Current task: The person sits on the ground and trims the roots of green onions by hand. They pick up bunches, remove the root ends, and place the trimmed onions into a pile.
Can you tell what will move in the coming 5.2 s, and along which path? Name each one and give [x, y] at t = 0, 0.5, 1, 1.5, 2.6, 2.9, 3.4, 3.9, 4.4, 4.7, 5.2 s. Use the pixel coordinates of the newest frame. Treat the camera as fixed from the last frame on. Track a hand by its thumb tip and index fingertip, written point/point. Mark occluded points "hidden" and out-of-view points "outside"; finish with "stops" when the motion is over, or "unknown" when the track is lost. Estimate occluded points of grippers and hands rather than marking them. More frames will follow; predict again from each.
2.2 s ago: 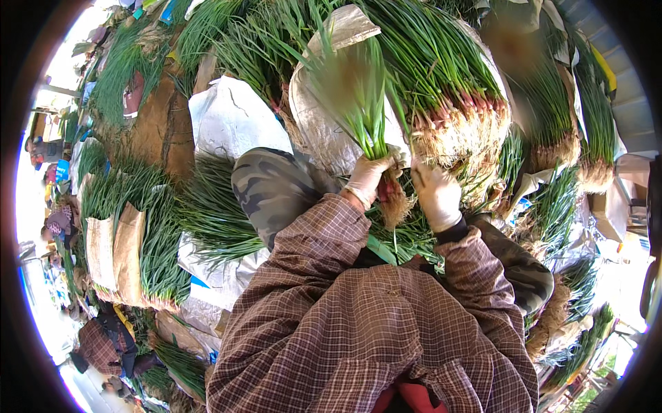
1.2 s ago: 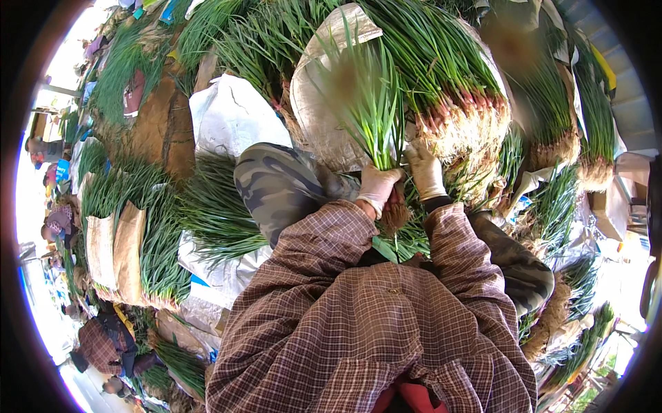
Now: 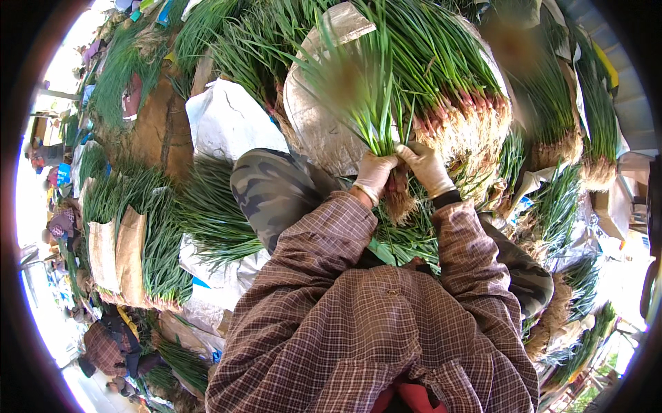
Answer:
bunch of green onions: [375, 129] [375, 135] [373, 128] [368, 127] [379, 140] [350, 139] [353, 134] [372, 147] [360, 98] [380, 125] [377, 125]
single green onion: hidden hidden hidden [402, 124] [397, 154] [396, 161] [401, 165] hidden hidden hidden hidden
left hand: [401, 154]/[402, 151] [396, 156]/[406, 160] [387, 145]/[399, 150] [391, 144]/[400, 142] [401, 164]/[405, 166] [373, 162]/[381, 164] [366, 156]/[376, 157] [387, 174]/[394, 180] [381, 133]/[398, 123] [403, 141]/[411, 141] [399, 144]/[410, 148]
right hand: [400, 146]/[404, 146] [404, 134]/[400, 139] [429, 184]/[423, 176] [418, 157]/[422, 149] [404, 179]/[406, 174] [524, 174]/[518, 165] [503, 196]/[501, 188] [392, 185]/[401, 185] [443, 117]/[445, 112] [436, 151]/[439, 151] [429, 152]/[435, 143]

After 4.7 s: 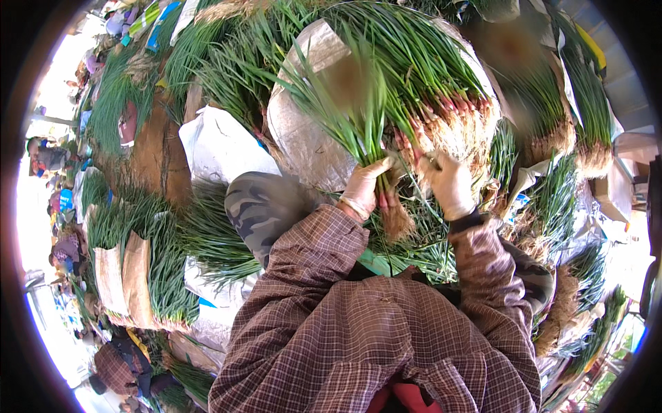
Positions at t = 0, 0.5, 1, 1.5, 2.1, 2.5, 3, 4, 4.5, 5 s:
bunch of green onions: [363, 139] [359, 139] [365, 154] [346, 149] [353, 148] [363, 151] [354, 150] [365, 158] [353, 147] [355, 144]
left hand: [387, 154]/[395, 152] [383, 156]/[394, 159] [385, 175]/[400, 177] [370, 171]/[377, 173] [373, 167]/[381, 169] [389, 178]/[389, 175] [369, 170]/[378, 176] [384, 180]/[393, 181] [371, 170]/[382, 176] [374, 161]/[386, 167]
right hand: [421, 159]/[425, 159] [414, 161]/[421, 151] [395, 147]/[386, 152] [432, 185]/[425, 191] [398, 186]/[406, 181] [387, 158]/[389, 158] [407, 192]/[412, 186] [395, 160]/[387, 167] [436, 191]/[429, 196] [413, 145]/[418, 142]

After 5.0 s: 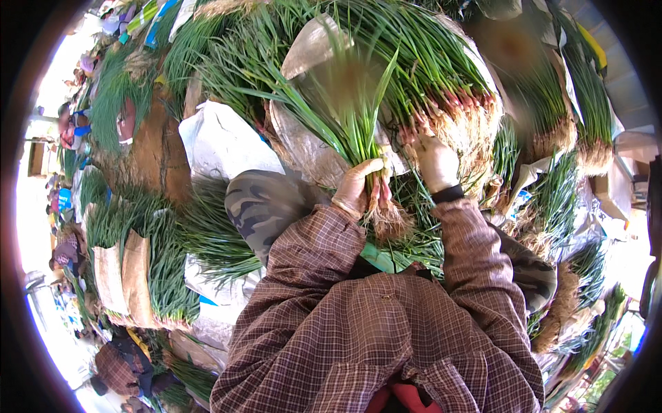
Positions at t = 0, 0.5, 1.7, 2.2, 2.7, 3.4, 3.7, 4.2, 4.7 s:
bunch of green onions: [358, 139] [361, 143] [356, 139] [371, 139] [366, 144] [351, 128] [359, 140] [360, 141] [351, 142]
single green onion: hidden hidden hidden hidden hidden [395, 110] [394, 128] [389, 133] [394, 150]
left hand: [378, 156]/[390, 162] [381, 162]/[395, 171] [371, 152]/[387, 150] [388, 154]/[397, 159] [385, 163]/[396, 171] [367, 151]/[381, 147] [377, 158]/[389, 165] [372, 166]/[381, 157] [368, 163]/[377, 166]
right hand: [416, 141]/[421, 137] [418, 176]/[418, 165] [409, 137]/[413, 132] [403, 190]/[410, 188] [409, 149]/[401, 148] [405, 140]/[412, 129] [415, 169]/[417, 163] [385, 142]/[380, 141] [431, 180]/[422, 181]

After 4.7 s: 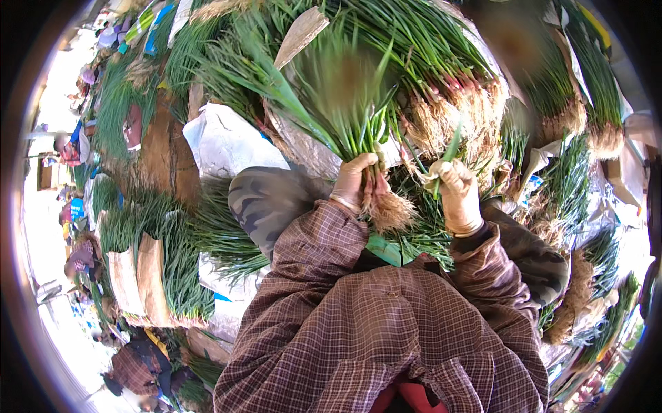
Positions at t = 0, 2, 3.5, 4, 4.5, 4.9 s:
left hand: [371, 153]/[381, 155] [376, 157]/[391, 156] [382, 162]/[395, 162] [369, 154]/[382, 156] [370, 154]/[382, 143] [373, 152]/[380, 136]
right hand: [435, 169]/[426, 170] [445, 216]/[444, 212] [393, 131]/[387, 136] [433, 187]/[430, 191] [397, 120]/[407, 110] [398, 122]/[394, 125]

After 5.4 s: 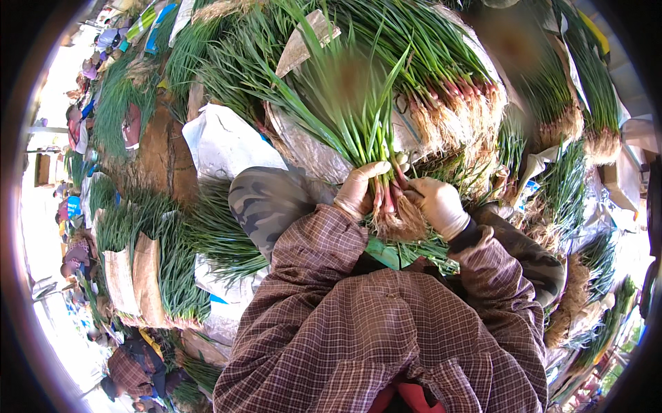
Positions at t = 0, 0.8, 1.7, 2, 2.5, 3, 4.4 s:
bunch of green onions: [366, 137] [380, 146] [361, 119] [360, 116] [360, 118] [376, 124] [381, 137]
left hand: [382, 161]/[397, 168] [398, 174]/[401, 176] [381, 143]/[396, 143] [378, 141]/[394, 125] [379, 142]/[397, 140] [394, 146]/[409, 139] [396, 169]/[409, 173]
right hand: [406, 192]/[413, 181] [416, 165]/[411, 162] [438, 91]/[438, 89] [462, 201]/[462, 195] [437, 110]/[439, 103] [431, 166]/[430, 157] [409, 142]/[406, 147]

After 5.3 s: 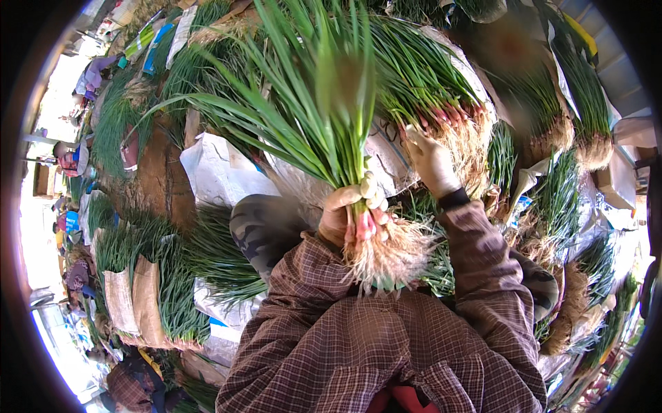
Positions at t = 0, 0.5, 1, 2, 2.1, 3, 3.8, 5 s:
bunch of green onions: [339, 150] [349, 157] [352, 153] [360, 159] [354, 158] [354, 161] [348, 158] [383, 173]
left hand: [359, 189]/[373, 177] [369, 180]/[381, 179] [366, 180]/[380, 177] [378, 182]/[395, 184] [368, 185]/[385, 186] [371, 186]/[391, 185] [365, 183]/[383, 179] [400, 214]/[405, 209]
right hand: [408, 144]/[409, 136] [424, 168]/[425, 162] [588, 223]/[594, 216] [428, 201]/[426, 191] [452, 188]/[453, 179] [425, 172]/[421, 165] [438, 199]/[440, 196] [399, 222]/[392, 215]

